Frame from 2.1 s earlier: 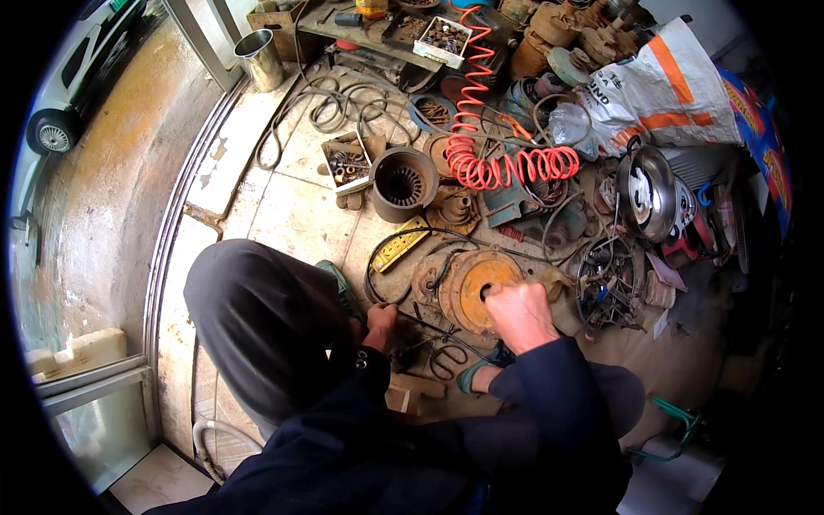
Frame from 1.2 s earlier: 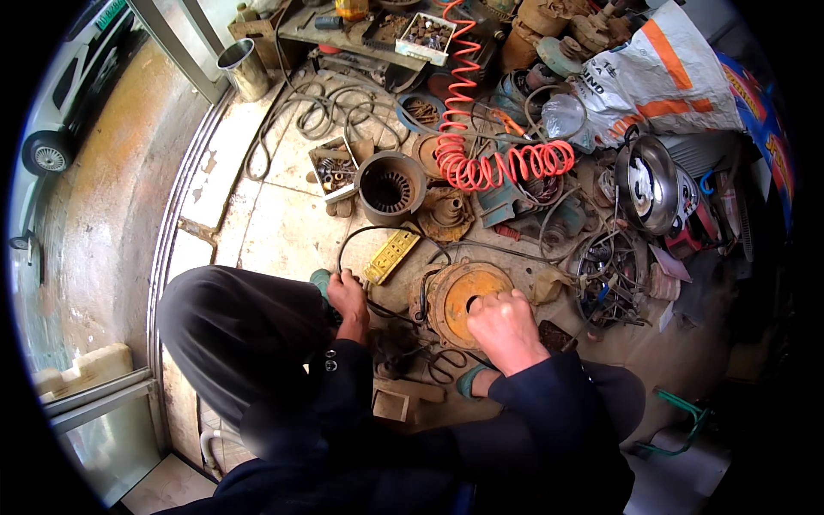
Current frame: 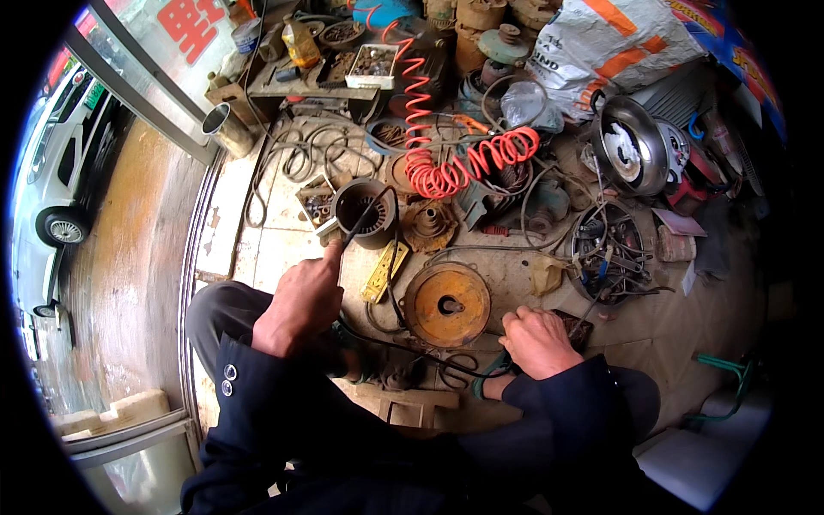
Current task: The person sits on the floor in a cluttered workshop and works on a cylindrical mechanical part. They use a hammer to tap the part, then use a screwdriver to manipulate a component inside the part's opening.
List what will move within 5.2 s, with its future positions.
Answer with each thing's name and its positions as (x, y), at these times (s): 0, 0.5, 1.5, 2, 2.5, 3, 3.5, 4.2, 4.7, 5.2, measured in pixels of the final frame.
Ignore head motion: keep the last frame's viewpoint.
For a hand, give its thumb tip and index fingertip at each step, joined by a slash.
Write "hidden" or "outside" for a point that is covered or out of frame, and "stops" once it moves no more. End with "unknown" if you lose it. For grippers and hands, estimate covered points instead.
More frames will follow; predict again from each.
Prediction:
black power cable: (360, 219) (366, 241) (355, 240) (363, 241) (364, 247) (371, 248) (375, 258) (389, 286) (356, 263) (356, 263)
left hand: (332, 287)/(334, 246) (323, 296)/(328, 277) (327, 305)/(335, 265) (339, 303)/(349, 263) (339, 304)/(350, 266) (340, 305)/(351, 268) (341, 303)/(355, 274) (357, 302)/(370, 267) (358, 299)/(370, 250) (421, 308)/(423, 254)
right hand: (507, 341)/(515, 329) (500, 343)/(510, 333) (476, 358)/(490, 328) (475, 346)/(486, 340) (472, 349)/(482, 344) (471, 349)/(486, 344) (472, 347)/(484, 343) (472, 344)/(485, 338) (462, 343)/(471, 337) (468, 337)/(473, 333)

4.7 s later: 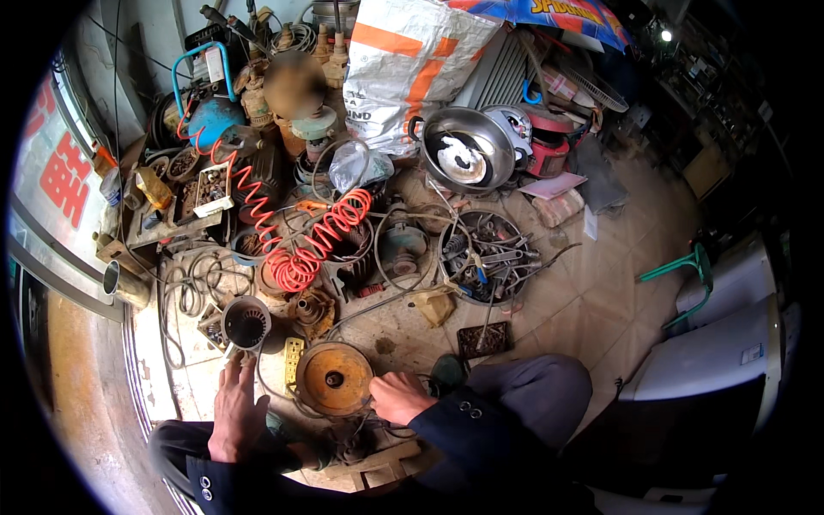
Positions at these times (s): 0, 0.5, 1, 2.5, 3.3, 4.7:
tan paper bag: (435, 305) (435, 305) (436, 301) (473, 304) (497, 305) (455, 375)
left hand: (265, 401)/(253, 359) (320, 389)/(297, 345) (347, 378)/(319, 341) (353, 376)/(324, 340) (343, 377)/(317, 342) (347, 406)/(311, 365)
right hand: (374, 401)/(380, 392) (372, 395)/(376, 390) (427, 295)/(431, 307) (488, 272)/(492, 273) (503, 292)/(504, 287) (467, 380)/(466, 373)

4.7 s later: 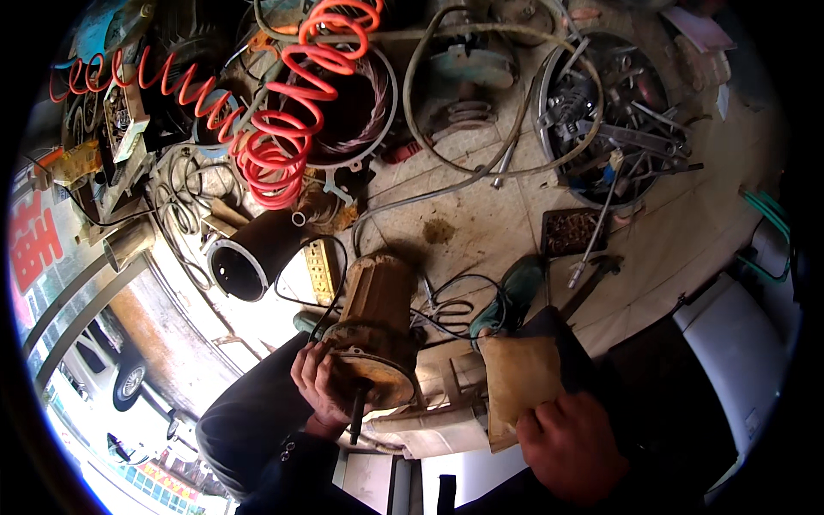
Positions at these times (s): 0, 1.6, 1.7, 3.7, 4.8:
rusty pump motor with orange flange and shaft: (375, 328) (370, 328) (368, 328) (317, 327) (317, 327)
tan paper bag: (521, 384) (550, 268) (547, 254) (538, 217) (538, 217)
left hand: (382, 391)/(327, 354) (383, 400)/(326, 364) (383, 400)/(325, 366) (259, 370)/(247, 338) (259, 371)/(247, 338)
right hand: (527, 437)/(530, 429) (574, 293)/(576, 284) (577, 280)/(578, 267) unknown

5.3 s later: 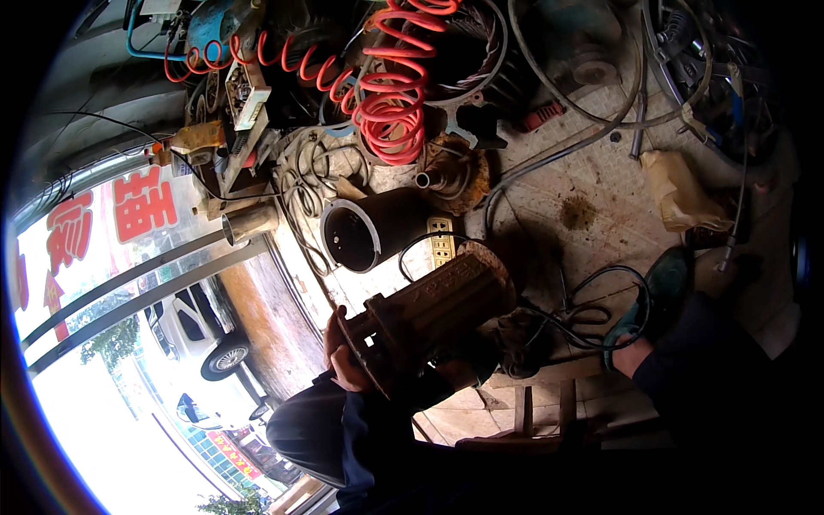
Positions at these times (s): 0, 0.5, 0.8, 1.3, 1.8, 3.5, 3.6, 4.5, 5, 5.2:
rusty pump motor with orange flange and shaft: (429, 309) (436, 311) (462, 326) (481, 325) (483, 317) (473, 317) (477, 322) (482, 322) (475, 317) (478, 314)
claw hammer: (742, 276) (742, 276) (742, 276) (742, 276) (742, 276) (497, 473) (508, 462) (478, 484) (472, 418) (486, 467)
left hand: (342, 346)/(340, 307) (350, 345)/(347, 304) (403, 348)/(382, 303) (438, 323)/(409, 280) (431, 316)/(410, 276) (509, 351)/(421, 316) (514, 352)/(423, 318) (527, 377)/(467, 347) stops

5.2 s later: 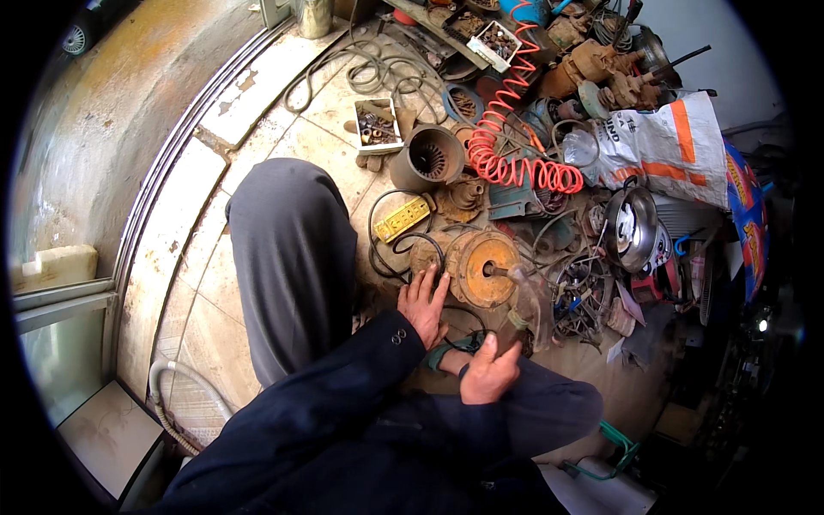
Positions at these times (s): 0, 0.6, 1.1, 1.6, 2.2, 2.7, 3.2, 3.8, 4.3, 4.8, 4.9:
rusty pump motor with orange flange and shaft: (474, 267) (466, 259) (464, 257) (468, 252) (469, 248) (469, 248) (468, 248) (467, 248) (485, 262) (498, 279) (496, 279)
claw hammer: (520, 326) (475, 313) (474, 305) (498, 265) (492, 236) (497, 244) (499, 244) (496, 236) (518, 280) (559, 341) (560, 344)
left hand: (442, 324)/(444, 276) (426, 245)/(433, 234) (447, 242)/(456, 236) (460, 247)/(471, 239) (451, 248)/(471, 239) (451, 247)/(468, 236) (453, 250)/(470, 239) (453, 249)/(470, 239) (438, 241)/(446, 223) (437, 301)/(423, 246) (436, 306)/(419, 250)
right hand: (481, 333)/(491, 335) (462, 337)/(476, 337) (462, 350)/(474, 352) (484, 336)/(489, 337) (486, 317)/(496, 318) (480, 312)/(493, 319) (492, 320)/(500, 320) (488, 312)/(496, 313) (488, 327)/(491, 333) (523, 352)/(512, 356) (525, 352)/(513, 356)

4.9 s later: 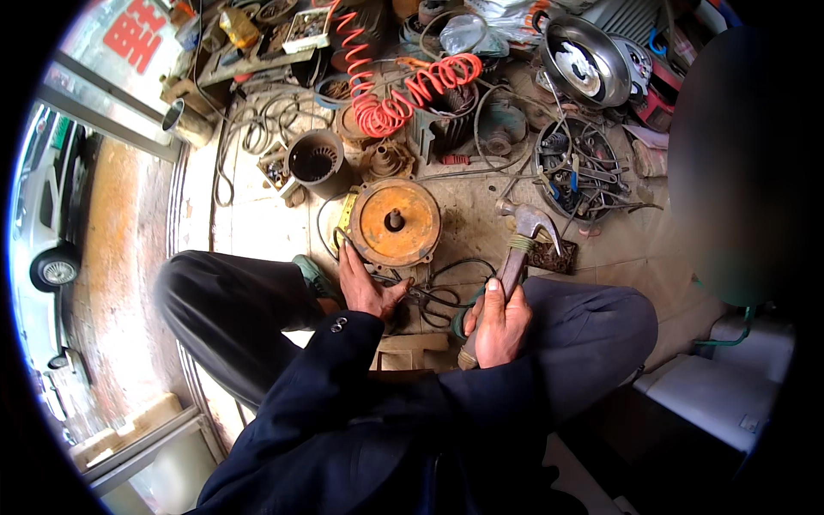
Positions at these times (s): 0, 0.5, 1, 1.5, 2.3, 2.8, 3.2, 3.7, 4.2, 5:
rusty pump motor with orange flange and shaft: (394, 225) (417, 228) (422, 227) (405, 224) (396, 223) (401, 220) (410, 221) (416, 217) (422, 208) (429, 202)
claw hammer: (518, 251) (531, 258) (529, 261) (478, 274) (429, 281) (425, 281) (454, 278) (485, 281) (488, 294) (469, 321)
left hand: (405, 278)/(347, 241) (415, 264)/(359, 231) (416, 258)/(371, 231) (406, 259)/(355, 235) (412, 262)/(354, 247) (408, 280)/(354, 251) (283, 210)/(273, 196) (412, 158)/(407, 188) (411, 152)/(409, 180) (437, 155)/(416, 184)
right hand: (493, 281)/(485, 292) (505, 286)/(497, 294) (500, 291)/(499, 301) (469, 308)/(483, 316) (436, 314)/(454, 320) (434, 317)/(450, 322) (449, 309)/(458, 316) (467, 305)/(463, 302) (465, 312)/(464, 308) (451, 380)/(452, 380)

